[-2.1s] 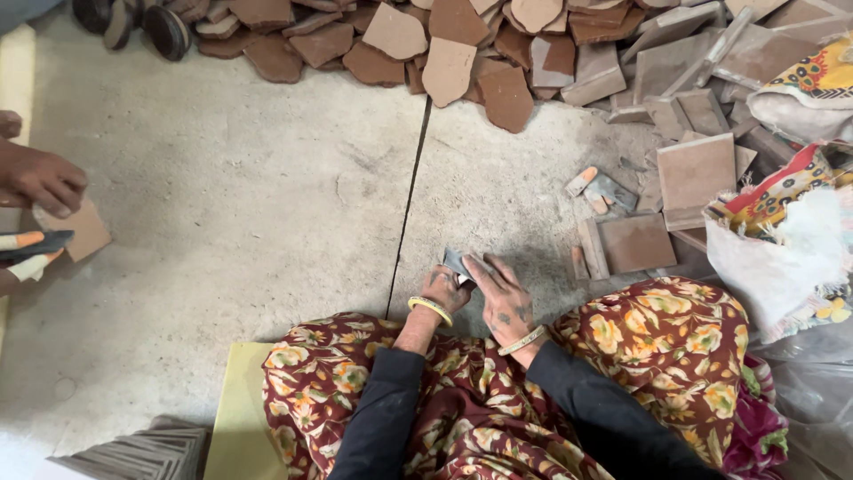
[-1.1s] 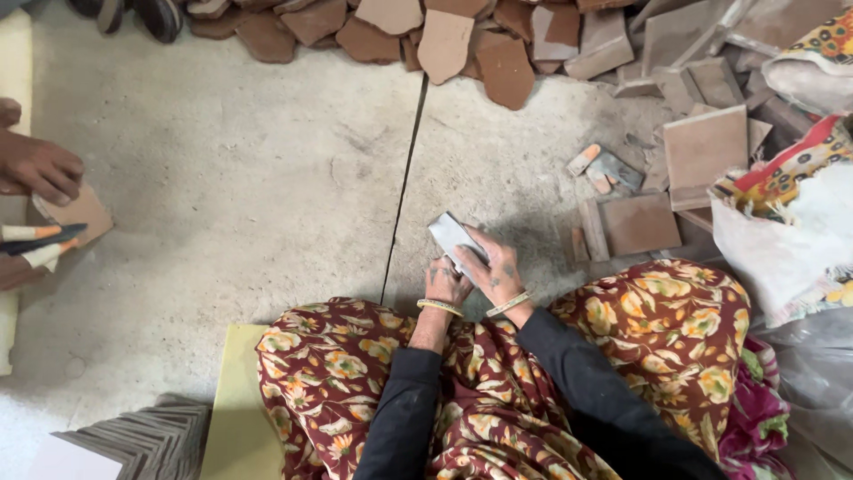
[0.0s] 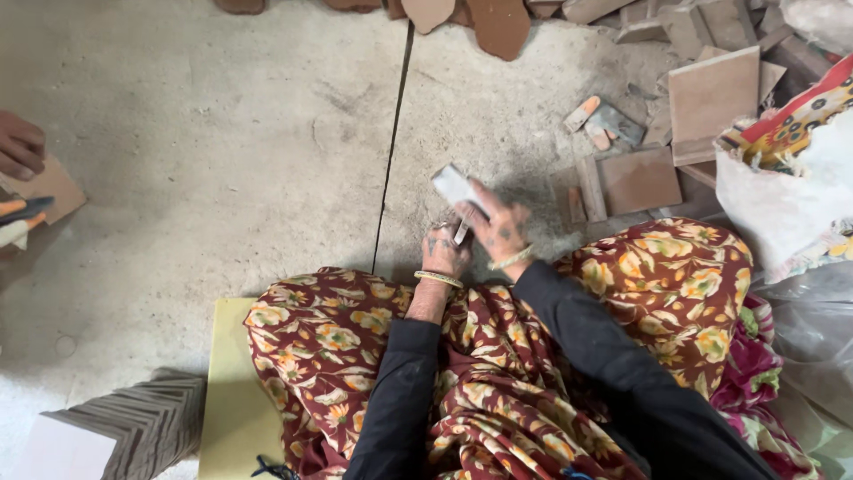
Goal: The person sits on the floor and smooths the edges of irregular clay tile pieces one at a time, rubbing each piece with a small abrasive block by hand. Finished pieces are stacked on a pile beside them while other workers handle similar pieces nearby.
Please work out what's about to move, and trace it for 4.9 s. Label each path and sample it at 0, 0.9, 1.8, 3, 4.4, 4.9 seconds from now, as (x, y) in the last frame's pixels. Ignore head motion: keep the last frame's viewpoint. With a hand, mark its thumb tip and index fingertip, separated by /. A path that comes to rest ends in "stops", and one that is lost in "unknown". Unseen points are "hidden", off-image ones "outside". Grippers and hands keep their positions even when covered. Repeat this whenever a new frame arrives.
grey abrasive block: (458, 191) (457, 180) (468, 186) (481, 158) (463, 190) (464, 185)
right hand: (463, 204)/(470, 181) (463, 189)/(467, 165) (466, 187)/(480, 171) (475, 171)/(488, 154) (468, 204)/(477, 185) (466, 200)/(473, 174)

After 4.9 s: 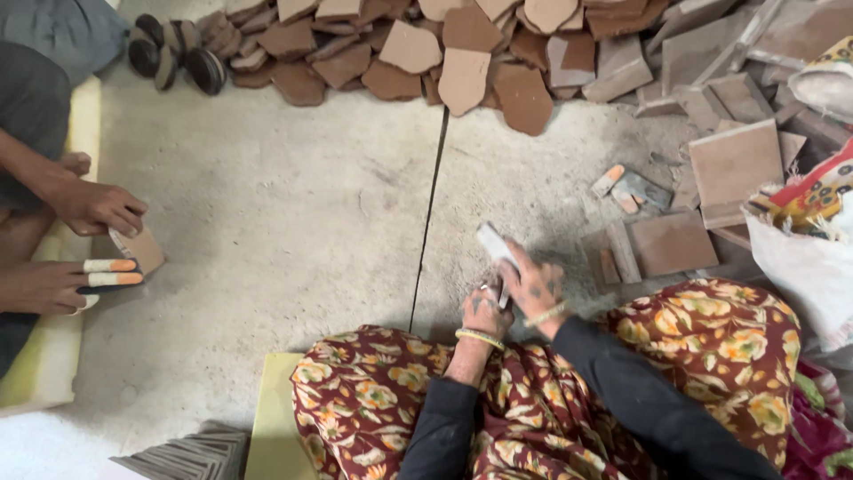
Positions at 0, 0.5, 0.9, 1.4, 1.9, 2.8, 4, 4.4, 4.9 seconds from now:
grey abrasive block: (497, 248) (496, 251) (497, 247) (495, 249) (492, 243) (512, 233) (506, 224) (515, 228) (500, 233)
small clay tile piece: (504, 292) (502, 290) (499, 288) (500, 296) (494, 298) (504, 292) (502, 280) (494, 273) (498, 287)
left hand: (508, 311)/(505, 292) (504, 303)/(504, 288) (503, 307)/(502, 286) (503, 313)/(503, 300) (501, 318)/(495, 289) (505, 312)/(502, 293) (503, 297)/(500, 273) (503, 292)/(498, 269) (499, 303)/(495, 273)
right hand: (499, 263)/(506, 238) (501, 259)/(506, 236) (496, 251)/(505, 238) (494, 261)/(505, 240) (496, 254)/(503, 233) (506, 238)/(520, 223) (500, 239)/(511, 216) (512, 226)/(518, 214) (499, 237)/(510, 216)

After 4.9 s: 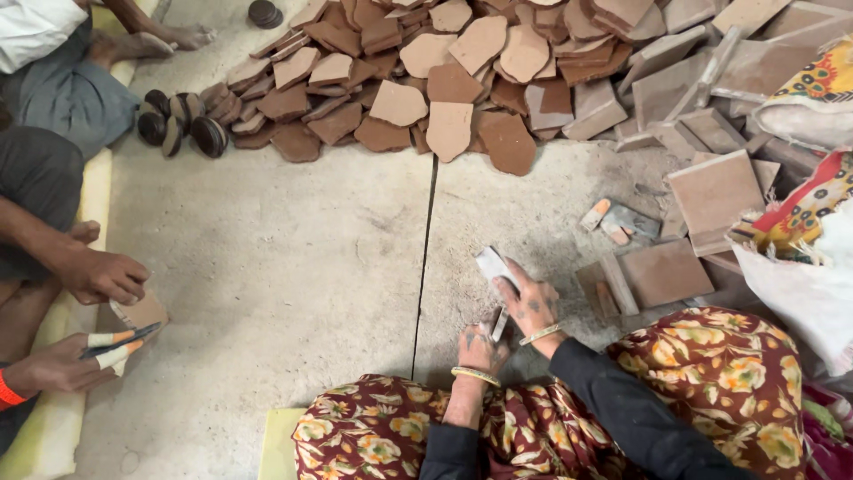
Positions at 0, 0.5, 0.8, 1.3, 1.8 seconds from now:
right hand: (497, 274)/(506, 253) (493, 273)/(504, 255) (514, 277)/(515, 258) (511, 289)/(519, 267) (508, 281)/(515, 257)

